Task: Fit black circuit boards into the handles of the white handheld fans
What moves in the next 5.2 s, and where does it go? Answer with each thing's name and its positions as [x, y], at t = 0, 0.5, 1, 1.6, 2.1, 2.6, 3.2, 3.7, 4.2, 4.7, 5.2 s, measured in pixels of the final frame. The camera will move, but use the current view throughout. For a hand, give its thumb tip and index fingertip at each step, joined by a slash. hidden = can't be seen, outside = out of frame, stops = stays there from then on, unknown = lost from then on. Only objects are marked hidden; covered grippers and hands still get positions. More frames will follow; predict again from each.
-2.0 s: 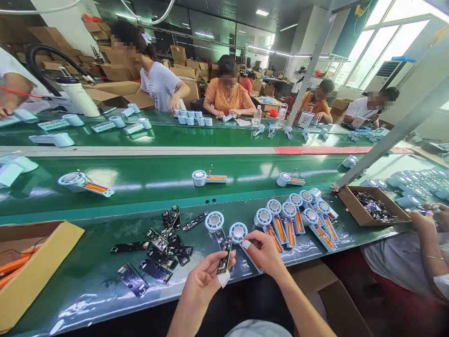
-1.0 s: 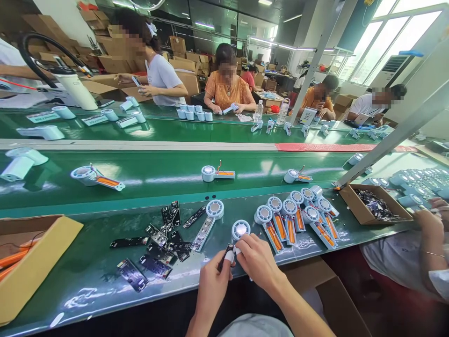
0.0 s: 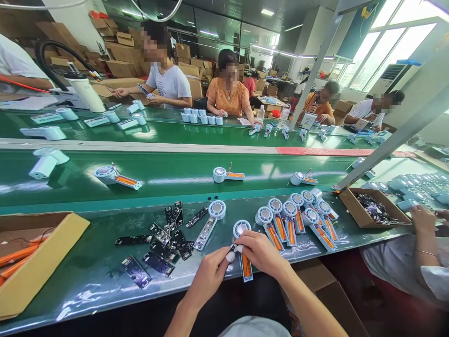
black circuit board: [231, 251] [225, 254] [227, 250] [229, 247] [225, 255] [224, 255] [220, 259] [222, 256] [227, 254] [224, 254] [230, 252]
left hand: [233, 252]/[239, 257] [222, 260]/[229, 251] [225, 254]/[231, 250] [234, 252]/[234, 260] [227, 257]/[226, 243] [224, 258]/[233, 247] [221, 262]/[226, 243] [214, 267]/[233, 251] [216, 266]/[235, 253] [220, 260]/[228, 252] [224, 264]/[234, 250]
right hand: [242, 245]/[231, 249] [256, 242]/[249, 240] [238, 249]/[231, 251] [237, 251]/[230, 255] [242, 249]/[233, 248] [240, 246]/[232, 247] [251, 246]/[246, 237] [246, 243]/[238, 238] [239, 251]/[229, 248] [239, 253]/[229, 252] [238, 251]/[231, 251]

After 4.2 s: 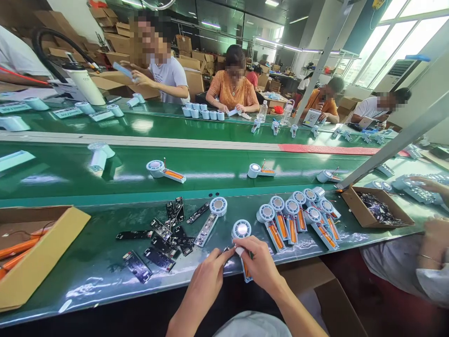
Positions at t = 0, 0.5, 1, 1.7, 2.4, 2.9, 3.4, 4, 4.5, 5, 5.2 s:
white handheld fan: [243, 246] [242, 244] [242, 241] [243, 246] [243, 247] [236, 245] [234, 244] [237, 248] [235, 245] [235, 238] [232, 239]
black circuit board: [228, 251] [225, 251] [231, 249] [228, 251] [260, 273] [253, 245] [245, 265] [249, 265] [244, 258] [238, 252] [235, 255]
left hand: [217, 262]/[236, 250] [222, 256]/[229, 249] [225, 261]/[235, 247] [228, 254]/[237, 248] [250, 250]/[249, 244] [237, 246]/[236, 241] [234, 246]/[234, 241] [241, 255]/[238, 241] [234, 245]/[235, 240] [235, 245]/[233, 234] [231, 243]/[228, 234]
right hand: [241, 248]/[230, 245] [240, 250]/[230, 248] [239, 248]/[232, 248] [237, 244]/[231, 249] [247, 256]/[249, 250] [248, 248]/[248, 235] [249, 274]/[251, 269] [242, 249]/[247, 274] [243, 267]/[242, 246] [241, 271]/[234, 238] [240, 275]/[234, 239]

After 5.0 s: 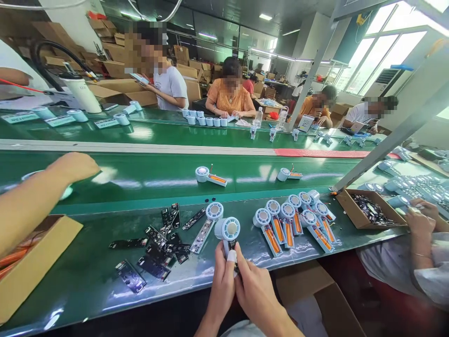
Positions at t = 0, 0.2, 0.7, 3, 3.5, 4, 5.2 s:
white handheld fan: [230, 242] [229, 244] [240, 235] [283, 169] stops
black circuit board: [234, 257] [233, 260] [242, 243] [285, 174] stops
white handheld fan: [288, 175] [288, 175] [288, 175] [288, 175] [305, 176] [246, 188] [239, 227]
white handheld fan: [209, 176] [209, 176] [209, 176] [209, 176] [209, 176] [209, 176] [238, 207]
right hand: [238, 277]/[230, 243] [236, 281]/[230, 244] [245, 260]/[240, 232] [247, 224]/[250, 208] [297, 167]/[301, 163] [239, 176]/[242, 174] [244, 237]/[242, 216]

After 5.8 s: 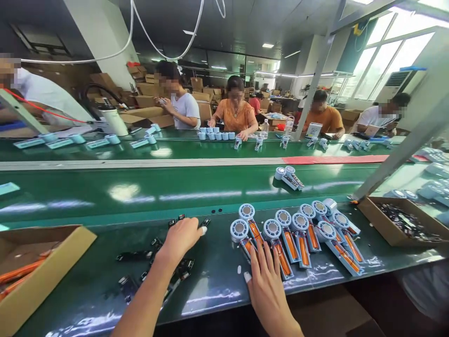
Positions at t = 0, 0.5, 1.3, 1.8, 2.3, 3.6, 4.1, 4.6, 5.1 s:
white handheld fan: [245, 242] [243, 261] [240, 267] [239, 270] stops
black circuit board: [203, 226] [196, 233] [218, 275] [219, 279] [226, 278] [220, 276] [219, 275] [216, 280] [222, 282]
left hand: [199, 226]/[199, 231] [203, 237]/[199, 230] [234, 270]/[233, 277] [226, 276]/[224, 297] [221, 284]/[225, 295] [213, 283]/[222, 276] [223, 273]/[228, 282] [220, 281]/[223, 271] [218, 290]/[225, 275]
right hand: [258, 274]/[249, 245] [251, 278]/[242, 265] [241, 272]/[225, 270] [236, 268]/[227, 274] [236, 270]/[227, 269] [225, 275]/[221, 271] [232, 279]/[221, 279] [236, 269]/[228, 273] [235, 271]/[229, 283]

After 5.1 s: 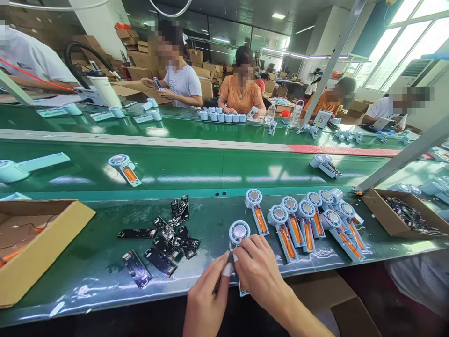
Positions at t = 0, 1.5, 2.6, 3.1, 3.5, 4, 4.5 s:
white handheld fan: [241, 253] [240, 256] [241, 257] [240, 258] [237, 259] [235, 259] [232, 254]
black circuit board: [228, 262] [221, 263] [226, 262] [241, 274] [257, 285] [252, 287] [255, 256]
left hand: [225, 270]/[231, 256] [214, 273]/[227, 253] [220, 273]/[230, 262] [218, 273]/[231, 255] [243, 259]/[246, 259] [238, 270]/[237, 250] [233, 259]/[231, 247]
right hand: [241, 253]/[235, 264] [238, 252]/[230, 252] [237, 256]/[226, 257] [235, 257]/[232, 258] [242, 272]/[245, 265] [247, 260]/[252, 256] [257, 257]/[253, 258]

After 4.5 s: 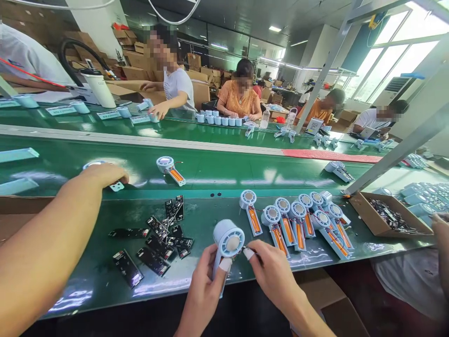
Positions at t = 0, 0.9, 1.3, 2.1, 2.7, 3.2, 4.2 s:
white handheld fan: [226, 253] [234, 252] [234, 247] [226, 230] stops
white handheld fan: [250, 210] [250, 210] [250, 210] [250, 210] [254, 211] [259, 244] [255, 252]
black circuit board: [248, 253] [243, 261] [245, 263] [229, 239] [234, 243] stops
black circuit board: hidden hidden hidden hidden [167, 206] [231, 267] [231, 260]
left hand: [227, 256]/[224, 246] [233, 259]/[232, 245] [229, 254]/[230, 240] [190, 225]/[195, 232] [178, 213]/[176, 208] [237, 268]/[237, 258] [241, 259]/[241, 265]
right hand: [250, 255]/[247, 256] [241, 260]/[243, 278] [244, 273]/[241, 249] [237, 250]/[234, 225] [261, 232]/[254, 225] [269, 267]/[259, 245] [252, 256]/[240, 257]

